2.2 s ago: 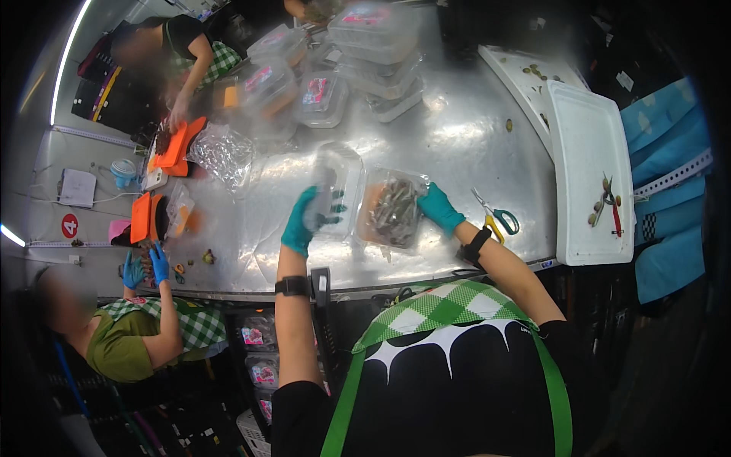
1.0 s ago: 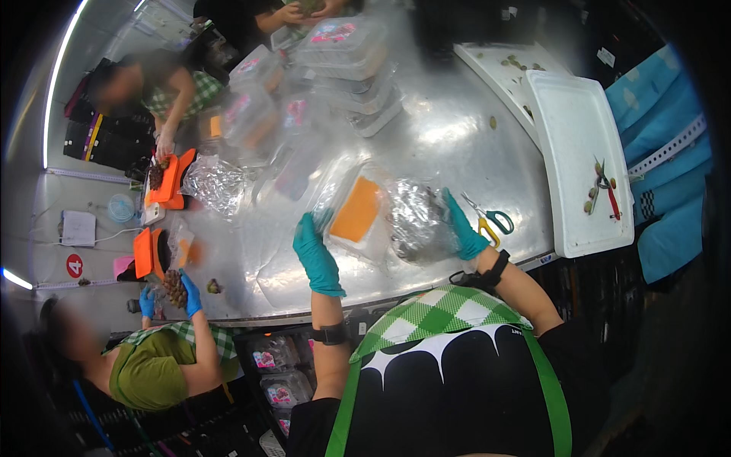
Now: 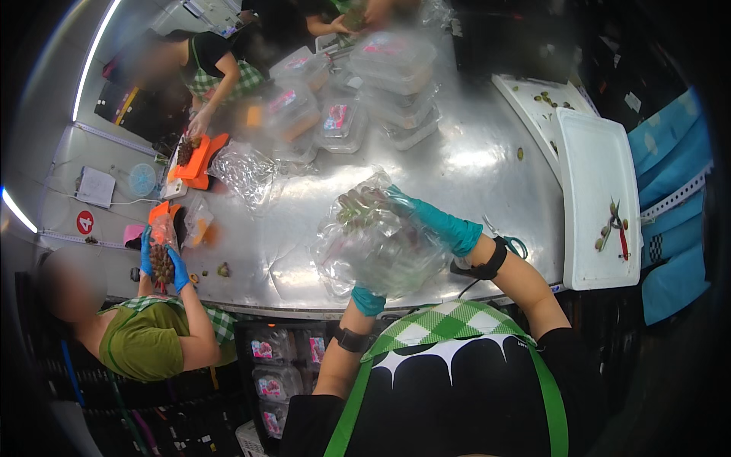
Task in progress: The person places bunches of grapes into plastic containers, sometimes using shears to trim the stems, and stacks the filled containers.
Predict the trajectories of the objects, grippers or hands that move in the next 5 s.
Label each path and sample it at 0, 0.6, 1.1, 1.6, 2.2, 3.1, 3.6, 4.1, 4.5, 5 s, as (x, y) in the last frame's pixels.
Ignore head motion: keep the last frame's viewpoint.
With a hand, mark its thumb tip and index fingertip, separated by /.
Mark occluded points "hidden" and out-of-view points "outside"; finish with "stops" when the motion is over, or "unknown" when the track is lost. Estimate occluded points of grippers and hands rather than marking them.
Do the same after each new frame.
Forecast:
bunch of red-green grapes: (368, 217) (343, 226) (317, 229) (313, 238) (328, 234) (365, 210) (382, 198) (438, 194) (454, 210) (529, 219)
clear plastic bag: (377, 238) (360, 233) (373, 231) (361, 236) (364, 232) (401, 219) (408, 207) (433, 178) (415, 178) (379, 148)
left hand: (385, 251)/(389, 231) (308, 242)/(340, 204) (282, 255)/(310, 208) (283, 263)/(307, 223) (293, 256)/(321, 214) (328, 228)/(361, 200) (347, 215)/(376, 189) (405, 164)/(370, 130) (375, 132)/(372, 134) (303, 148)/(305, 159)
right hand: (392, 199)/(371, 190) (418, 234)/(389, 197) (497, 191)/(492, 163) (453, 271)/(427, 261) (425, 266)/(404, 241) (394, 247)/(386, 185) (399, 222)/(397, 168) (468, 172)/(422, 174) (487, 187)/(440, 188) (561, 207)/(526, 188)

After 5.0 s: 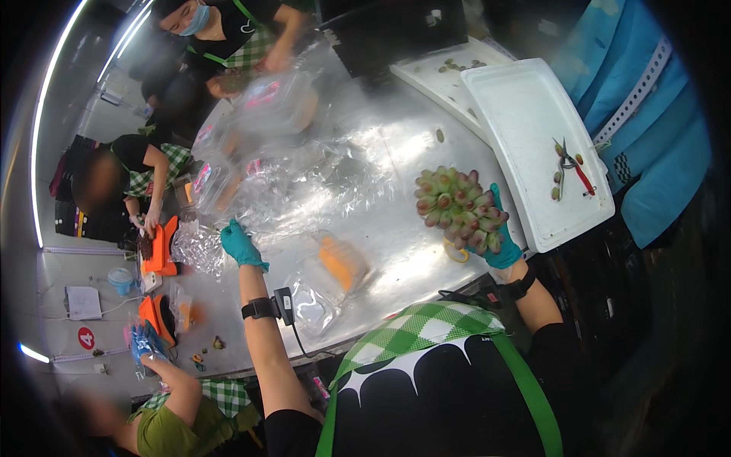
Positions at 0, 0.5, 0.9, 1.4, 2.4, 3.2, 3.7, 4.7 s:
bunch of red-green grapes: (459, 208) (481, 214) (438, 234) (427, 247) (412, 251) (386, 238) (349, 261) (396, 229)
clear plastic bag: (299, 189) (374, 175) (408, 160) stops
left hand: (232, 217)/(237, 226) (318, 198)/(315, 199) (406, 224)/(402, 202) (391, 235)/(389, 222) (379, 230)/(378, 219) (362, 250)/(327, 229) (307, 257)/(337, 223) (366, 217)/(363, 194)
right hand: (490, 181)/(445, 177) (518, 188)/(457, 181) (470, 207)/(427, 209) (433, 231)/(408, 223) (428, 216)/(402, 239) (409, 210)/(384, 209) (374, 243)/(362, 209) (423, 210)/(403, 195)

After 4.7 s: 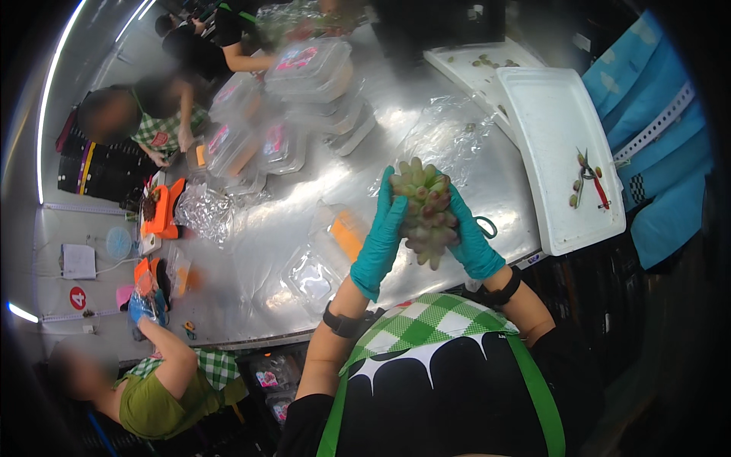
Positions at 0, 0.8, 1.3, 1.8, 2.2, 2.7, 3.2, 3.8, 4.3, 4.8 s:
bunch of red-green grapes: (424, 210) (511, 197) (533, 193) (511, 206) (495, 226) (471, 242) (470, 231) (473, 209) (456, 197) (463, 188)
clear plastic bag: (448, 137) (440, 144) (407, 189) (404, 204) (401, 198) (414, 184) (439, 150) (439, 126) (429, 152) (432, 123)
left hand: (398, 193)/(393, 171) (408, 189)/(406, 171) (356, 172)/(363, 151) (456, 275)/(458, 224) (425, 248)/(445, 221) (427, 196)/(424, 178) (443, 223)/(455, 192) (411, 233)/(444, 211) (442, 255)/(472, 240) (449, 268)/(457, 239)
right hand: (453, 194)/(432, 177) (531, 193)/(504, 183) (545, 191)/(522, 181) (509, 212)/(505, 193) (504, 223)/(491, 212) (487, 230)/(464, 224) (491, 213)/(464, 215) (495, 204)/(463, 196) (481, 196)/(472, 201) (484, 176)/(461, 168)

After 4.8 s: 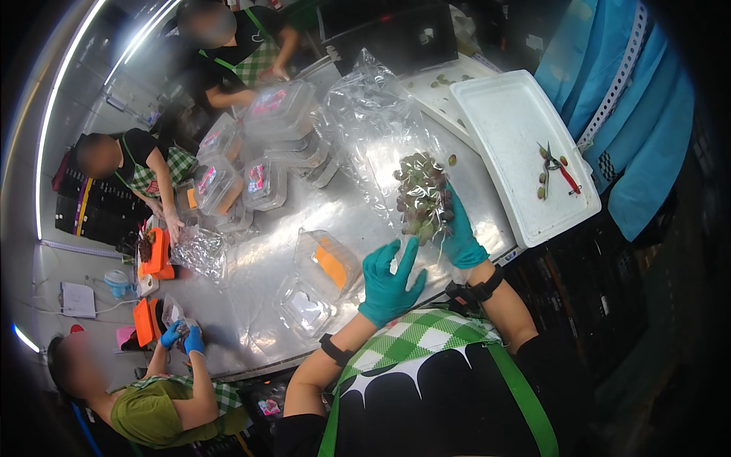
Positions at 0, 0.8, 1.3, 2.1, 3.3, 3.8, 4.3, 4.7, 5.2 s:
bunch of red-green grapes: (424, 198) (411, 172) (387, 177) (388, 179) (289, 245) (292, 240) (311, 246) (309, 236) (344, 249)
clear plastic bag: (383, 143) (408, 167) (390, 173) (396, 169) (352, 222) (307, 251) (323, 240) (312, 230) (349, 240)
left hand: (421, 272)/(421, 242) (468, 270)/(484, 243) (474, 255)/(483, 234) (351, 176)/(339, 158) (259, 265)/(281, 226) (265, 267)/(292, 226) (279, 267)/(295, 230) (299, 243)/(299, 222) (303, 260)/(266, 251)
right hand: (442, 183)/(420, 181) (431, 154)/(406, 146) (423, 146)/(398, 139) (409, 161)/(380, 165) (492, 159)/(479, 132) (335, 284)/(297, 264) (347, 248)/(329, 242) (325, 200)/(319, 178) (342, 227)/(322, 230)

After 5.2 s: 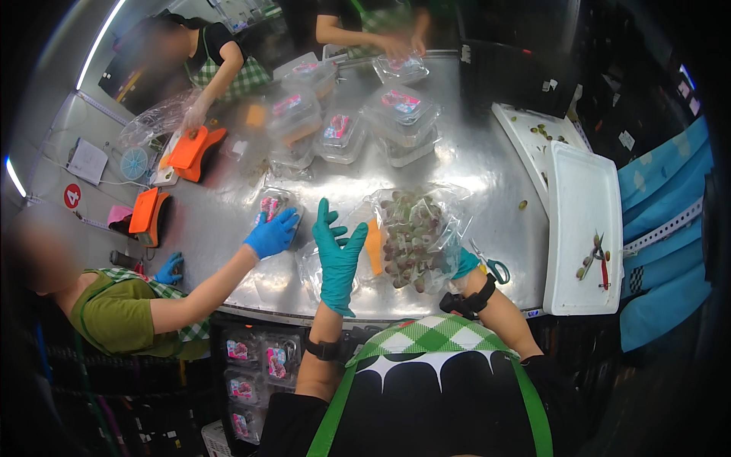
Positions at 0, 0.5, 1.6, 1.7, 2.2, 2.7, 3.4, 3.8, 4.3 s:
clear clamshell container with pink label: (365, 251) (353, 259) (360, 243) (360, 243) (360, 243) (365, 238) (365, 231) (375, 233) (378, 234)
bunch of red-green grapes: (412, 238) (366, 269) (384, 236) stops
clear plastic bag: (420, 232) (371, 262) (384, 232) (383, 233) (384, 231) (384, 228) (380, 233) hidden hidden
left hand: (370, 230)/(332, 202) (324, 256)/(361, 243) (367, 223)/(361, 220) (364, 223)/(356, 220) (364, 220)/(354, 218) (368, 218)/(353, 208) (305, 248)/(289, 239) (386, 276)/(369, 248) (378, 271)/(384, 273)
right hand: (422, 216)/(397, 209) (377, 231)/(366, 225) (386, 221)/(404, 206) (381, 222)/(401, 210) (391, 223)/(404, 205) (402, 208)/(405, 207) (403, 230)/(405, 231) (430, 211)/(427, 210) (423, 225)/(420, 227)

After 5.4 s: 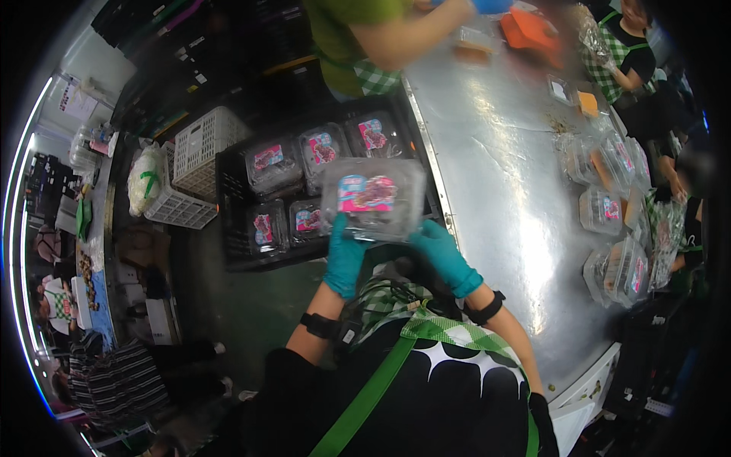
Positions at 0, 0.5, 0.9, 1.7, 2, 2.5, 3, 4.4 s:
clear clamshell container with pink label: (372, 199) (315, 210) (302, 209) (348, 218) stops
bunch of red-green grapes: (372, 208) (315, 213) (300, 212) hidden hidden hidden hidden hidden
clear clamshell container with pink label: (628, 271) hidden hidden (592, 288) (543, 298) (541, 290) (537, 290) (524, 279)
left hand: (339, 215)/(359, 204) (293, 219)/(304, 216) (291, 214)/(301, 215) (504, 262)/(510, 243) (522, 268)/(521, 243) (522, 294)/(537, 251) (502, 301)/(542, 268) (496, 209)/(508, 225)
right hand: (411, 237)/(406, 229) (470, 229)/(461, 230) (564, 266)/(558, 262) (559, 309)/(557, 306) (488, 315)/(488, 303) (533, 306)/(528, 304) (515, 300)/(508, 302) (524, 307)/(521, 309)

